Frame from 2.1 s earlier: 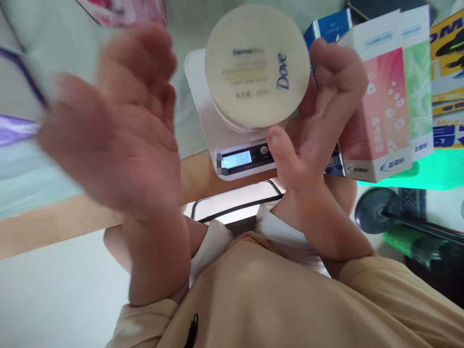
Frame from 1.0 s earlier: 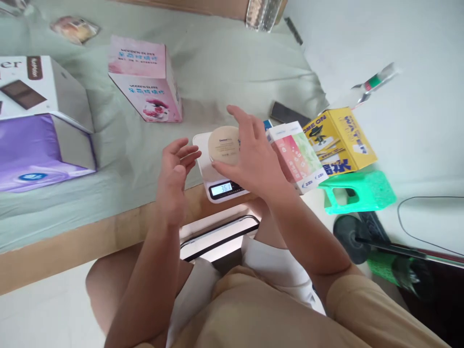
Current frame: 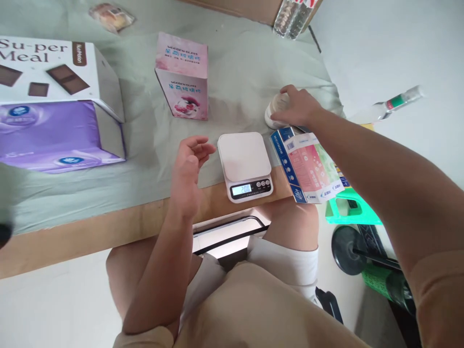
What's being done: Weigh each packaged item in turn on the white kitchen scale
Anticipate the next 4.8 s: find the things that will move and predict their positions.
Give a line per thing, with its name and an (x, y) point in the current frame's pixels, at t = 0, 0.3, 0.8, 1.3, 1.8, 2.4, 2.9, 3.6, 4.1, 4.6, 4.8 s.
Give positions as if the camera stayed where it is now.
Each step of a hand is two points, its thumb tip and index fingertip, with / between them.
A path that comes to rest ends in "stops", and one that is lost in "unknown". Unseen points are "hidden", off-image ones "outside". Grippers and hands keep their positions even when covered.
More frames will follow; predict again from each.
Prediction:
purple tissue pack: (58, 135) (58, 135) (68, 140) (81, 134) (253, 147) (257, 145) (257, 145) (257, 145) (261, 146) (383, 155) (373, 156)
left hand: (195, 154)/(207, 143) (149, 146)/(152, 145) outside (16, 171)/(33, 176) (221, 177)/(235, 161) (200, 156)/(197, 165) (220, 158)/(204, 151) (213, 158)/(220, 161) (239, 172)/(236, 150) (376, 227)/(349, 169) (380, 217)/(352, 167)
right hand: (269, 115)/(283, 95) (236, 108)/(241, 81) (117, 172)/(69, 139) (124, 188)/(103, 140) (266, 176)/(270, 146) (280, 184)/(284, 177) (285, 182)/(287, 178) (271, 184)/(281, 163) (266, 191)/(290, 163) (383, 193)/(411, 159) (373, 186)/(398, 156)

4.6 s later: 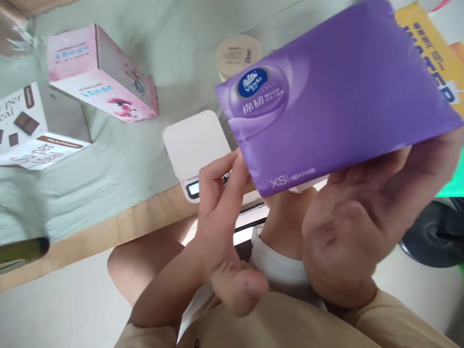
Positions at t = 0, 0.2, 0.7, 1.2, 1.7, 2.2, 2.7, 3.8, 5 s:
purple tissue pack: (337, 99) (343, 103) (351, 101) (244, 150) stops
pink carton: (100, 75) (100, 75) (100, 75) (100, 75) (100, 75) (100, 75) (129, 92) (217, 113) (300, 10)
left hand: (268, 299)/(263, 152) (313, 264)/(302, 138) (320, 228)/(305, 134) (138, 199)/(160, 133) (85, 171)/(122, 153) (54, 174)/(121, 147) (19, 183)/(94, 157) (126, 187)/(179, 163) (155, 169)/(152, 172)

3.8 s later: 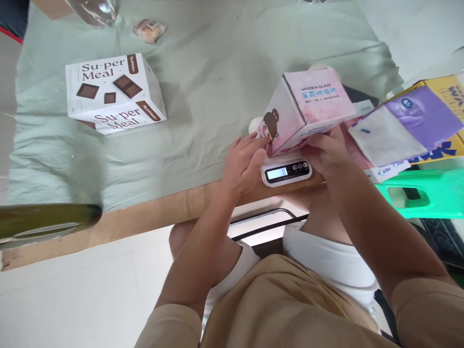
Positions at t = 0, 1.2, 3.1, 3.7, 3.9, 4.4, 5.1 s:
pink carton: (306, 110) (398, 55) stops
white Su-per Meal box: (114, 93) (114, 93) (114, 93) (114, 93) (124, 96) (167, 131) (192, 107)
left hand: (265, 147)/(273, 143) (242, 146)/(250, 145) (230, 134)/(233, 147) (106, 135)/(152, 147) (95, 140)/(142, 145) (97, 156)/(109, 154) (141, 172)/(154, 128)
right hand: (299, 140)/(295, 121) (338, 147)/(344, 81) unknown

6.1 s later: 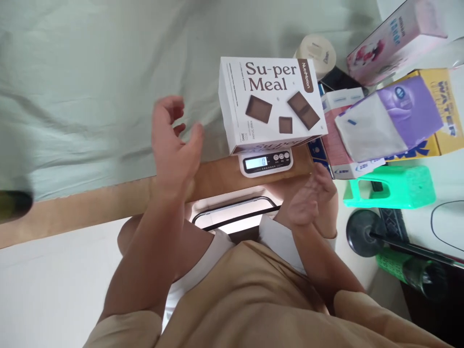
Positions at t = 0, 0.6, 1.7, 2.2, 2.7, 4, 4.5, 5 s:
white Su-per Meal box: (271, 103) (271, 103) (271, 103) (264, 98) outside (213, 42) stops
dark green bottle: (14, 205) (14, 205) (14, 205) (14, 205) (14, 205) (14, 205) (14, 205) outside
left hand: (205, 126)/(183, 104) (197, 138)/(201, 125) (213, 93)/(220, 92) (200, 78)/(214, 84) (162, 84)/(176, 84) (173, 107)/(181, 131) outside/(34, 179) outside
right hand: (309, 206)/(315, 178) (260, 193)/(268, 169) (253, 128)/(241, 78) (267, 145)/(230, 69) unknown

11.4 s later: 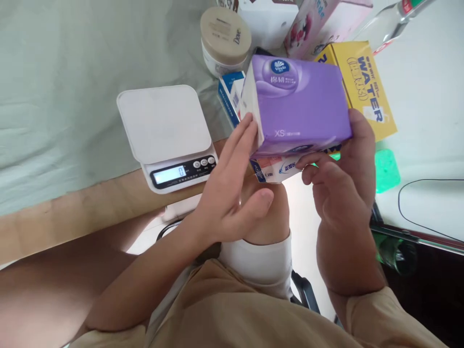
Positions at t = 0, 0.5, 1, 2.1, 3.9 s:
purple tissue pack: (296, 105) (101, 64) (164, 110) (161, 103) (108, 169)

